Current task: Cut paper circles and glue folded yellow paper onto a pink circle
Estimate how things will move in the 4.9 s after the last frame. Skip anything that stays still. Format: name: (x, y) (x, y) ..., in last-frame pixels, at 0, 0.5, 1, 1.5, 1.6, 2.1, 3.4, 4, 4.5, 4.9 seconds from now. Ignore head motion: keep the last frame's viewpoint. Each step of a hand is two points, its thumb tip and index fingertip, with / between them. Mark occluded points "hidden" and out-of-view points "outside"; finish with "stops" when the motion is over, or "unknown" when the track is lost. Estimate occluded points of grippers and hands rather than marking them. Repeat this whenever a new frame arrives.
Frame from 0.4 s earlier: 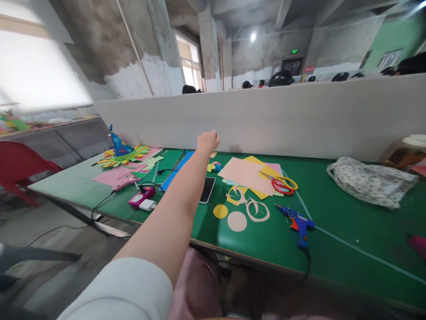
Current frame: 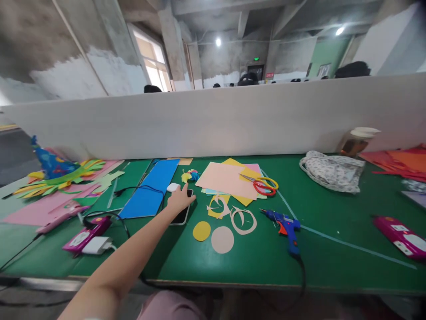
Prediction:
yellow paper circle: (202, 231) (202, 231) (202, 231) (202, 231) (202, 231) (202, 231) (204, 232) (194, 234) (227, 201) (220, 207)
left hand: (195, 194)/(188, 184) (183, 196)/(185, 194) (177, 197)/(183, 200) (174, 198)/(182, 202) (174, 197)/(181, 203) (168, 196)/(178, 200) (205, 235)/(214, 227) (191, 239)/(202, 229) (229, 197)/(231, 185) (222, 200)/(224, 195)

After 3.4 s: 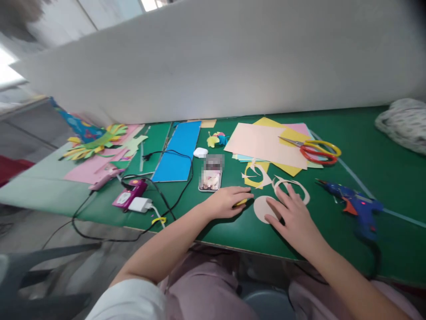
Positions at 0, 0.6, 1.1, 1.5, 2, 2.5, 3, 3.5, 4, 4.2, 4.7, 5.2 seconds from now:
yellow paper circle: (241, 202) (229, 203) (275, 170) (260, 176) (266, 181) (272, 181) (277, 181) (278, 182) stops
left hand: (243, 206)/(253, 198) (228, 208)/(239, 198) (283, 165)/(282, 149) (265, 168)/(264, 162) (270, 172)/(269, 170) (274, 175)/(273, 175) (280, 183)/(279, 179) (282, 184)/(278, 173) (284, 185)/(278, 171) (282, 185)/(279, 171) stops
right hand: (265, 212)/(266, 201) (263, 214)/(261, 204) (281, 199)/(284, 182) (270, 185)/(263, 174) (279, 186)/(270, 183) (278, 185)/(276, 187) (285, 181)/(284, 183) (287, 183)/(290, 177) (288, 184)/(292, 175) (287, 184)/(290, 176) (286, 185)/(287, 178) (286, 186)/(284, 178)

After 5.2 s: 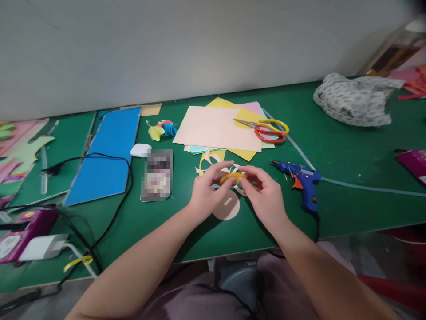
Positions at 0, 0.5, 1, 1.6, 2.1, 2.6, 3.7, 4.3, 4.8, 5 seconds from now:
left hand: (234, 180)/(233, 164) (233, 179)/(234, 165) (234, 180)/(234, 166) (233, 178)/(229, 159) (234, 178)/(229, 161) (235, 180)/(229, 161) (232, 176)/(224, 161) (235, 183)/(232, 162) (236, 179)/(225, 156) (238, 182)/(228, 159)
right hand: (240, 178)/(238, 169) (242, 176)/(239, 170) (241, 177)/(237, 171) (240, 178)/(239, 170) (240, 177)/(236, 176) (240, 177)/(238, 177) stops

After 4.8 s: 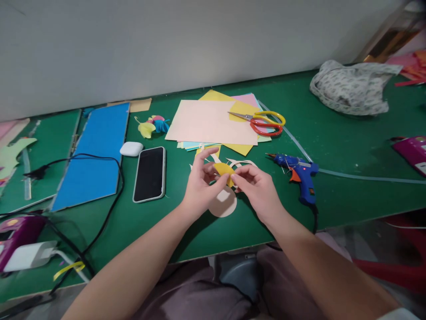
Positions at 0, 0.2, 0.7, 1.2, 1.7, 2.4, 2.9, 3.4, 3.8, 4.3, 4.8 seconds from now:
left hand: (231, 175)/(219, 151) (233, 178)/(223, 154) (234, 179)/(224, 155) (229, 175)/(223, 154) (229, 177)/(223, 153) (232, 176)/(224, 153) (231, 174)/(221, 152) (231, 173)/(223, 152) (232, 177)/(226, 154) (229, 174)/(224, 154) (230, 177)/(230, 169)

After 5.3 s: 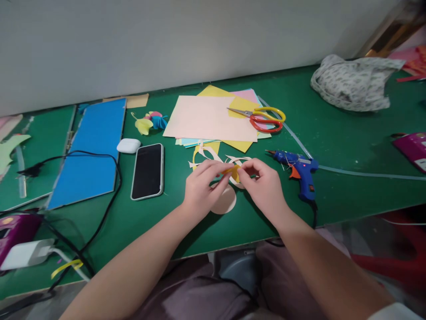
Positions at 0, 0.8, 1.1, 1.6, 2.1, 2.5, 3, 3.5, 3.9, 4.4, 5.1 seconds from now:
left hand: (228, 174)/(234, 167) (237, 179)/(236, 169) (236, 179)/(237, 170) (231, 176)/(236, 170) (229, 171)/(231, 167) (230, 172)/(231, 171) (229, 173)/(233, 172) (232, 175)/(232, 174) (230, 174)/(230, 175) stops
right hand: (239, 170)/(239, 174) (239, 168)/(241, 173) (239, 168)/(242, 172) (236, 166)/(239, 171) (235, 172)/(231, 161) (234, 173)/(232, 169) (236, 171)/(233, 169) (235, 170)/(235, 168) (232, 172)/(231, 164) (232, 172)/(230, 161) (233, 172)/(231, 170)

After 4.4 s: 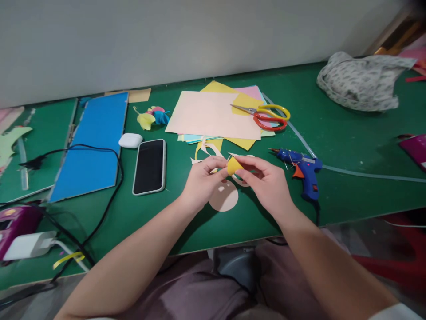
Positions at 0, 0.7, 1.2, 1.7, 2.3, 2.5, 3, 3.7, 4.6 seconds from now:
left hand: (232, 170)/(233, 169) (232, 170)/(233, 169) (233, 171)/(235, 169) (233, 171)/(235, 170) (233, 171)/(235, 170) (231, 171)/(234, 169) (233, 171)/(235, 171) (239, 176)/(230, 149) (231, 172)/(240, 159)
right hand: (235, 170)/(234, 158) (236, 170)/(235, 167) (237, 170)/(237, 168) stops

